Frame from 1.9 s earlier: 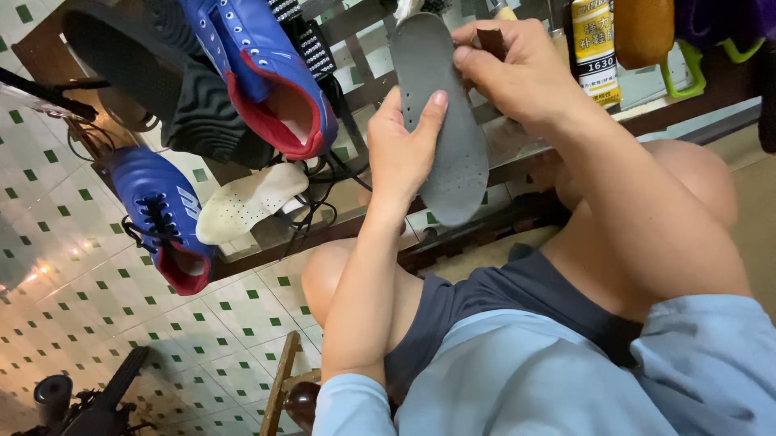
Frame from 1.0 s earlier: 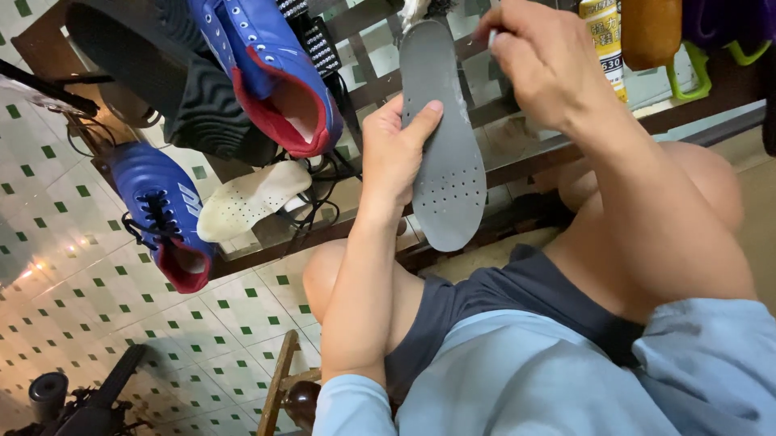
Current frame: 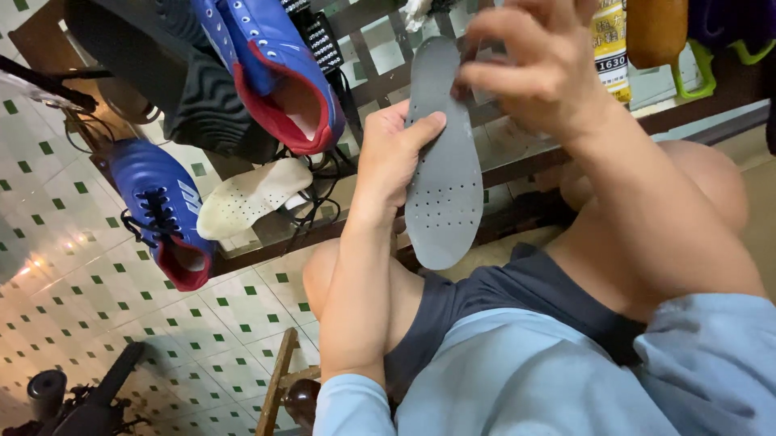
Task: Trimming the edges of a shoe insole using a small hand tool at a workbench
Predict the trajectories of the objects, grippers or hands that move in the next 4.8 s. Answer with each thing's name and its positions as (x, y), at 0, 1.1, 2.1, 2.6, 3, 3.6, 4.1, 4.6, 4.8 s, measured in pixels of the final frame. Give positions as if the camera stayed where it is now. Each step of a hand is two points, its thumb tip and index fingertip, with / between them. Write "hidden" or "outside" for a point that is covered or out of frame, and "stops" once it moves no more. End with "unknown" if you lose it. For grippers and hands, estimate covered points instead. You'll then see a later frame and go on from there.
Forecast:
gray perforated shoe insole: (444, 153) (366, 99) (444, 154) (437, 155) (430, 173) (432, 157) stops
brown sandpaper strip: (462, 82) (489, 138) outside (503, 46) (494, 42) (502, 29) (497, 31) (493, 48) (480, 46)
left hand: (442, 119)/(449, 119) (337, 98)/(327, 70) (435, 154)/(478, 92) (428, 158)/(451, 109) (415, 158)/(435, 115) (417, 157)/(448, 105) (416, 155)/(451, 100) (415, 154)/(419, 129) (419, 156)/(449, 102)
right hand: (453, 46)/(471, 78) (485, 130)/(475, 131) (554, 2)/(543, 12) (461, 135)/(493, 98) (460, 113)/(493, 85) (504, 11)/(505, 42) (496, 39)/(500, 57) (487, 91)/(477, 100) (494, 61)/(491, 66)

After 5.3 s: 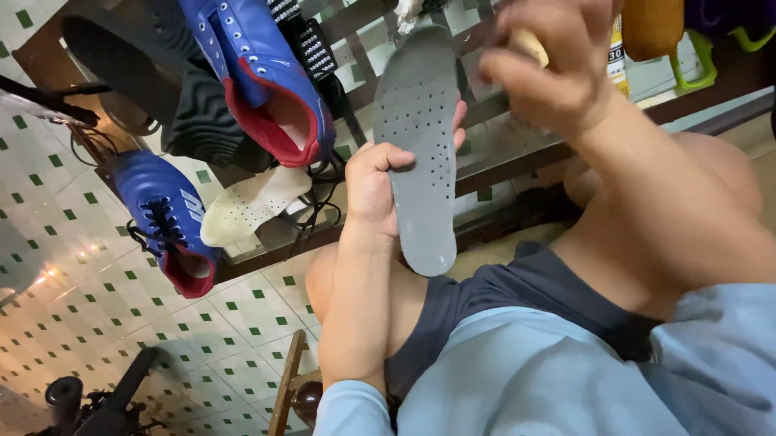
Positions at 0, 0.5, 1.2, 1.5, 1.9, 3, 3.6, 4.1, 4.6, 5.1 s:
gray perforated shoe insole: (423, 154) (429, 157) (441, 162) (451, 174) (455, 168) (461, 189) (454, 202) (458, 210) (456, 212) (452, 218)
brown sandpaper strip: (486, 48) (481, 60) (478, 48) (462, 51) (459, 60) (463, 106) (473, 51) (467, 60) (473, 62) (458, 64)
left hand: (414, 159)/(437, 97) (416, 165)/(426, 121) (430, 170)/(439, 137) (441, 182)/(446, 149) (442, 179)/(460, 135) (430, 117)/(437, 127) (433, 128)/(438, 135) (442, 136)/(446, 142) (445, 136)/(448, 142) (435, 142)/(440, 119)
right hand: (463, 109)/(485, 75) (487, 81)/(480, 85) (489, 22)/(476, 57) (439, 88)/(445, 98) (462, 57)/(466, 68) (487, 84)/(463, 113) (464, 81)/(461, 101) (462, 81)/(456, 98) (456, 81)/(464, 92) (477, 55)/(484, 61)

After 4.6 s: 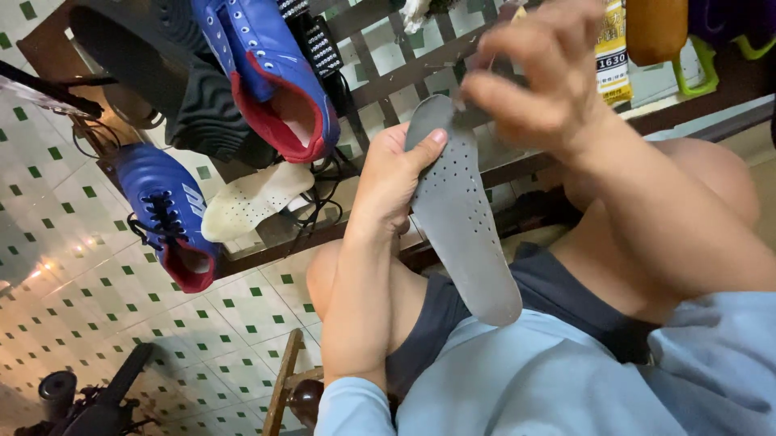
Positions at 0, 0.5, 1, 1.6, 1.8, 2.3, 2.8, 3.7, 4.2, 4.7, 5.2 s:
gray perforated shoe insole: (458, 211) (453, 217) (457, 196) (452, 154) (452, 155) (472, 151) (504, 137) (485, 97) (481, 110) (487, 94) (492, 85)
brown sandpaper strip: (479, 61) (463, 64) (462, 65) (480, 94) (461, 110) (474, 69) (534, 110) (459, 100) (464, 83) (455, 100) (464, 88)
left hand: (448, 136)/(451, 142) (438, 141)/(444, 118) (433, 129)/(447, 124) (414, 116)/(420, 92) (424, 123)/(431, 98) (437, 124)/(443, 102) (441, 145)/(451, 118) (438, 136)/(445, 105) (436, 136)/(442, 105) (436, 137)/(445, 104) (441, 136)/(449, 102)
right hand: (461, 80)/(469, 91) (483, 55)/(489, 61) (471, 58)/(466, 62) (469, 87)/(476, 83) (458, 103)/(466, 99) (470, 70)/(476, 72) (534, 123)/(541, 126) (456, 87)/(457, 105) (468, 64)/(471, 82) (459, 83)/(462, 93) (463, 75)/(469, 94)

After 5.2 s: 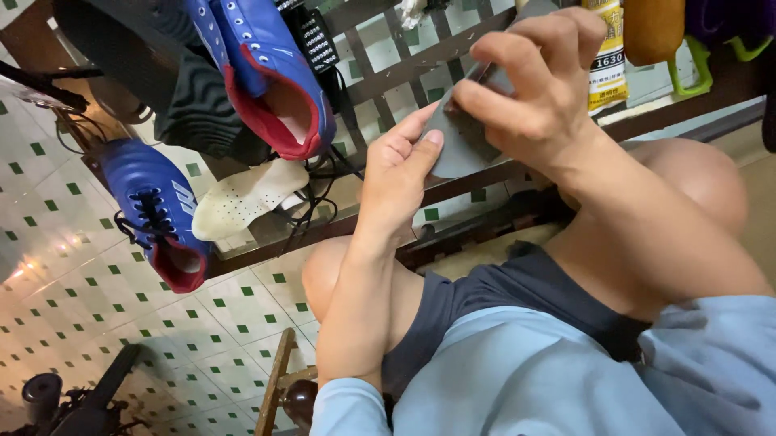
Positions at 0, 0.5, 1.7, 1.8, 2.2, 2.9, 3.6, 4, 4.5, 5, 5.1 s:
gray perforated shoe insole: (492, 82) (484, 100) (491, 90) (486, 94) (489, 89) (486, 96) (486, 96) (480, 97) (474, 120) (484, 103) (476, 98)
brown sandpaper strip: (467, 85) (476, 82) (459, 100) (464, 94) (466, 89) (464, 94) (466, 85) (455, 94) (471, 64) (455, 104) (452, 112)
right hand: (466, 71)/(471, 91) (472, 62)/(478, 83) (467, 84)/(461, 98) (464, 90)/(459, 103) (462, 84)/(465, 104) (468, 82)/(459, 100) (458, 79)/(459, 101) (454, 87)/(450, 106) (469, 53)/(468, 80) (505, 65)/(480, 81) (479, 86)/(463, 99)

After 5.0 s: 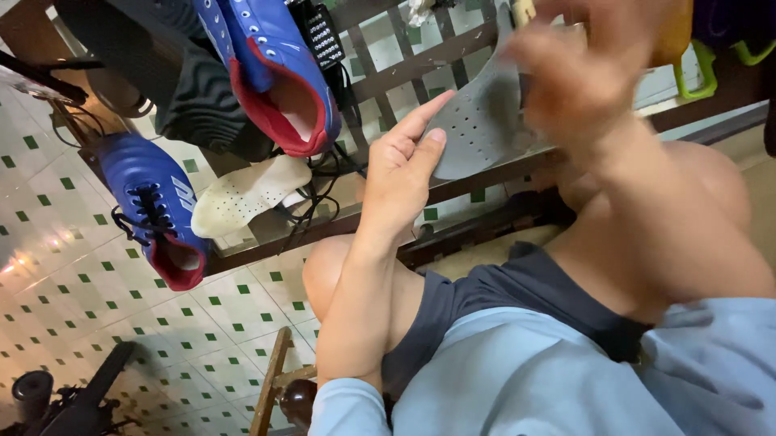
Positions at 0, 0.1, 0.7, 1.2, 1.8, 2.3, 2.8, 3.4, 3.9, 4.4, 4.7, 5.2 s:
gray perforated shoe insole: (492, 103) (484, 98) (496, 83) (485, 120) (486, 130) (494, 127) (502, 86) (493, 125) (488, 113) (499, 126) (479, 109) (494, 127)
brown sandpaper strip: (465, 104) (462, 112) (485, 84) (494, 60) (478, 80) (498, 58) (495, 77) (497, 59) (482, 97) (497, 54) (476, 97) (497, 62)
left hand: (441, 134)/(453, 92) (445, 141)/(455, 91) (459, 135)/(456, 88) (461, 141)/(468, 105) (458, 142)/(464, 101) (470, 147)/(481, 108) (468, 147)/(483, 104) (469, 147)/(481, 105) (469, 149)/(487, 110) (468, 146)/(482, 106) (472, 146)/(485, 108) (471, 140)/(485, 102)
right hand: (518, 65)/(490, 81) (491, 86)/(473, 98) (507, 71)/(478, 90) (506, 43)/(488, 77) (463, 76)/(476, 90) (502, 53)/(492, 81) (485, 78)/(483, 97) (493, 52)/(496, 83) (486, 87)/(478, 109) (514, 51)/(496, 75) (481, 94)/(468, 110) (475, 70)/(489, 88)

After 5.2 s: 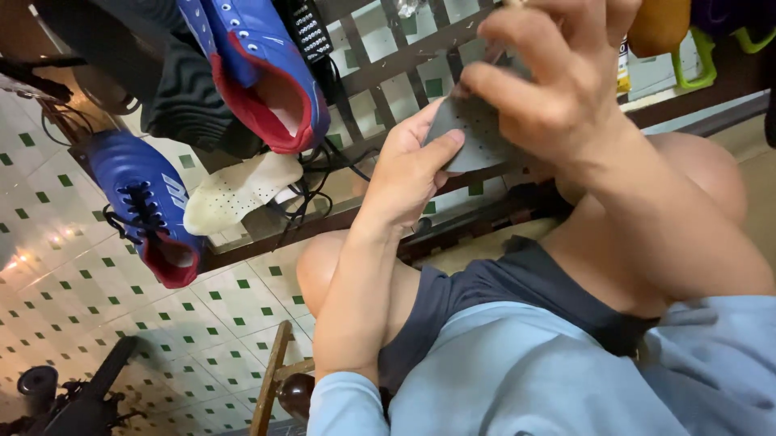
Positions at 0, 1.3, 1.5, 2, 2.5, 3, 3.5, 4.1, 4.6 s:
gray perforated shoe insole: (485, 124) (484, 130) (483, 128) (488, 129) (506, 127) (485, 130) (478, 134) (490, 125) (485, 137)
brown sandpaper strip: (485, 58) (481, 65) (486, 70) (473, 63) (498, 28) (462, 104) (455, 107) (483, 59) (465, 67)
left hand: (462, 137)/(476, 98) (465, 143)/(487, 114) (461, 137)/(478, 110) (463, 143)/(481, 111) (462, 150)/(485, 121) (453, 142)/(471, 111) (457, 141)/(473, 102) (449, 140)/(465, 99) (455, 144)/(473, 109)
right hand: (462, 67)/(477, 85) (495, 55)/(482, 84) (506, 70)/(484, 90) (478, 68)/(473, 79) (525, 15)/(508, 39) (487, 83)/(468, 94) (477, 70)/(473, 87) (480, 75)/(475, 84) (468, 77)/(459, 90)

